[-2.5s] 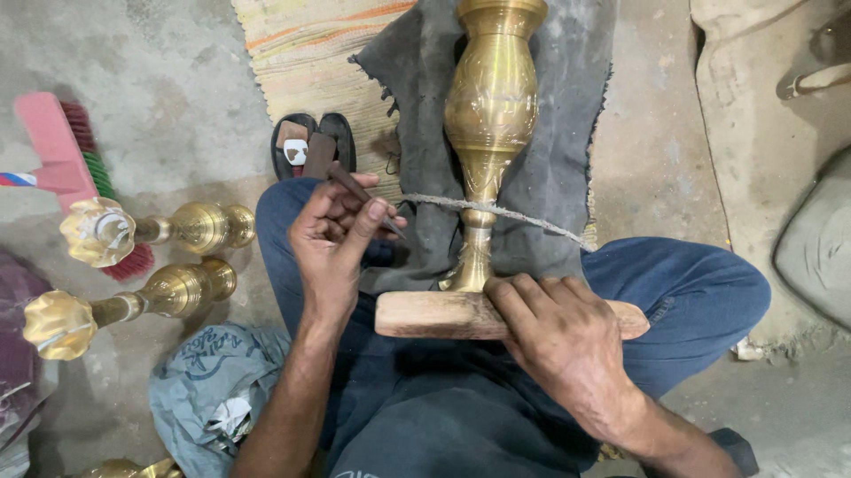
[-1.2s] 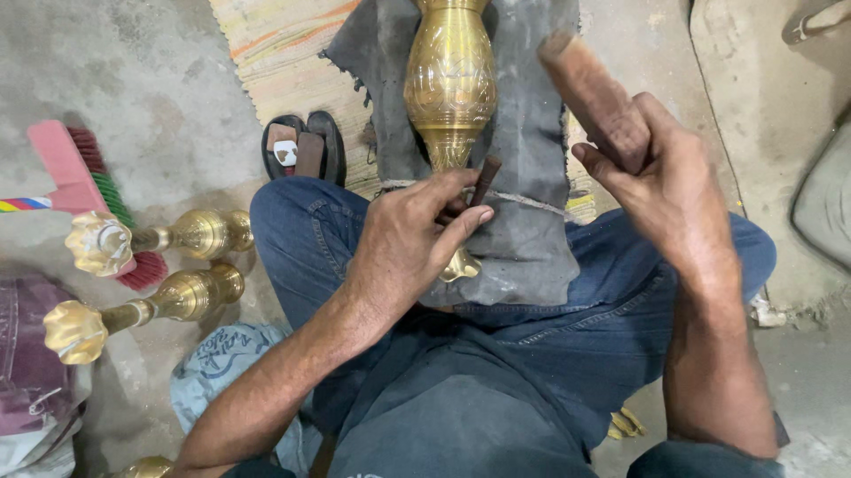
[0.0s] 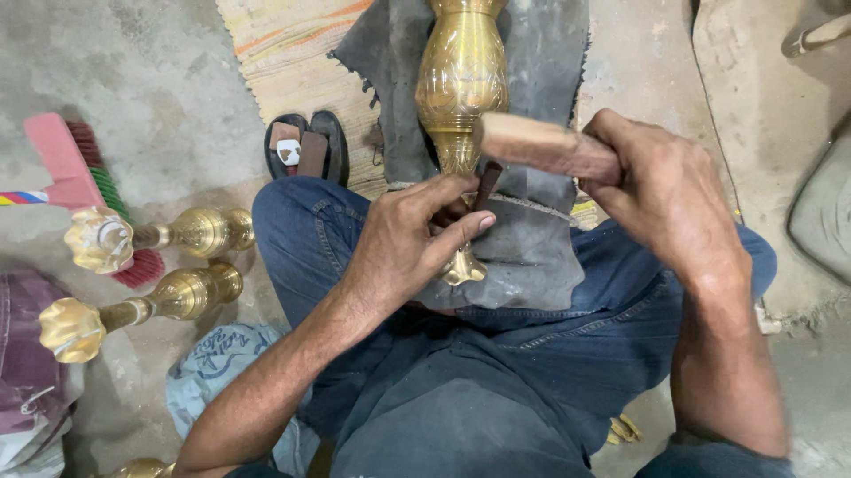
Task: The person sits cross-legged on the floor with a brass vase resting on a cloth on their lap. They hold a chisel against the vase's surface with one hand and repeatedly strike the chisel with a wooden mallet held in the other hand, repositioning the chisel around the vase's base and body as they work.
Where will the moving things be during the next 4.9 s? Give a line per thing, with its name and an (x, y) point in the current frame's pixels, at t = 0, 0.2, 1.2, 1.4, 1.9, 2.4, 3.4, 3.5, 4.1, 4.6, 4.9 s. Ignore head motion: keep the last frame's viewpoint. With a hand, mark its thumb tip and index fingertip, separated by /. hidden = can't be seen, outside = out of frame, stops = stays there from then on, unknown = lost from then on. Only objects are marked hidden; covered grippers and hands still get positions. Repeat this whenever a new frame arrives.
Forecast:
dark metal chisel: (484, 190) (485, 190) (478, 191) (475, 191) (474, 192) (466, 192) (462, 193) (462, 193) (460, 196) (456, 203) (454, 215)
wooden mallet: (572, 153) (569, 163) (578, 130) (576, 118) (559, 156) (565, 131) (569, 113) (562, 134) (565, 128) (571, 133) (558, 171)
left hand: (489, 223)/(479, 187) (489, 221)/(476, 189) (486, 225)/(478, 189) (482, 225)/(474, 194) (479, 226)/(474, 191) (473, 223)/(473, 183) (467, 222)/(473, 196) (467, 222)/(472, 197) (462, 225)/(474, 194) (462, 235)/(474, 203) (453, 229)/(456, 197)

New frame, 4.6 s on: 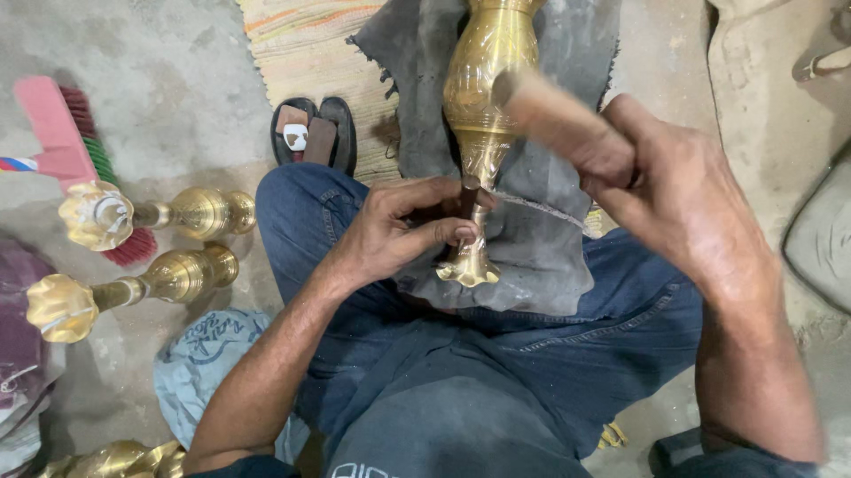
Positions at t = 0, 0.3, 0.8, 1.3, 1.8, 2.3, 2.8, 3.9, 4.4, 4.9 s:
dark metal chisel: (467, 202) (463, 214) (503, 172) (509, 168) (507, 166) (500, 171) (493, 168) (478, 167) (470, 176) hidden
wooden mallet: (588, 139) (572, 177) (613, 143) (634, 126) (621, 133) (607, 146) (627, 108) (604, 108) (596, 132) (532, 185)
left hand: (470, 235)/(484, 203) (461, 228)/(466, 195) (500, 204)/(498, 154) (508, 206)/(506, 159) (504, 205)/(506, 162) (498, 205)/(503, 160) (490, 201)/(495, 160) (480, 202)/(491, 170) (472, 204)/(485, 174) (451, 189)/(447, 156)
right hand: (591, 185)/(608, 146) (597, 195)/(604, 157) (592, 188)/(625, 152) (612, 163)/(639, 126) (619, 172)/(646, 133) (613, 159)/(652, 132) (611, 155)/(645, 134) (610, 144)/(636, 109) (606, 141)/(638, 109) (547, 207)/(561, 174)

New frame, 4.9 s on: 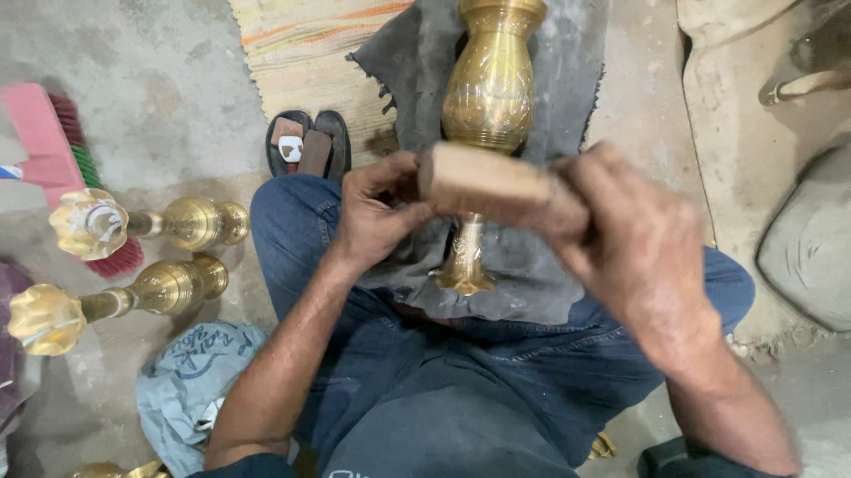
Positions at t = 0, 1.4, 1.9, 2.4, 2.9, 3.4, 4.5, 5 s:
dark metal chisel: hidden (497, 177) (489, 180) (487, 181) (483, 178) (478, 178) (460, 183) (483, 202)
wooden mallet: (525, 198) (597, 156) (586, 162) (593, 157) (591, 139) (602, 106) (582, 142) (580, 161)
left hand: (445, 201)/(442, 170) (493, 212)/(500, 169) (488, 215)/(491, 176) (485, 213)/(490, 172) (480, 213)/(486, 178) (477, 212)/(484, 182) (471, 221)/(480, 185) (488, 238)/(485, 200)
right hand: (539, 219)/(553, 187) (593, 183)/(613, 138) (599, 177)/(628, 153) (604, 173)/(631, 142) (603, 161)/(634, 134) (604, 157)/(626, 129) (591, 179)/(614, 137) (592, 184)/(604, 144)

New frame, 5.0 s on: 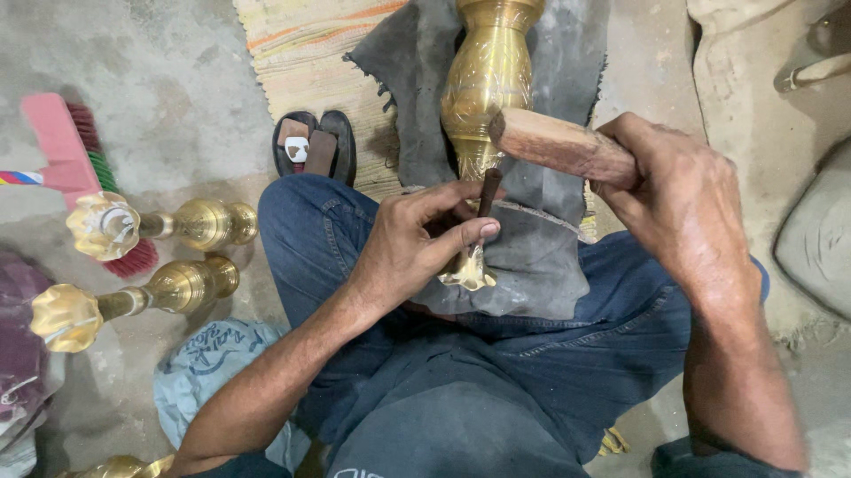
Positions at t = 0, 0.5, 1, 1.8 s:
wooden mallet: (585, 154) (604, 133) (584, 165) (581, 160)
right hand: (598, 178)/(608, 136) (600, 185)/(615, 148) (598, 186)/(613, 149) (589, 185)/(603, 153)

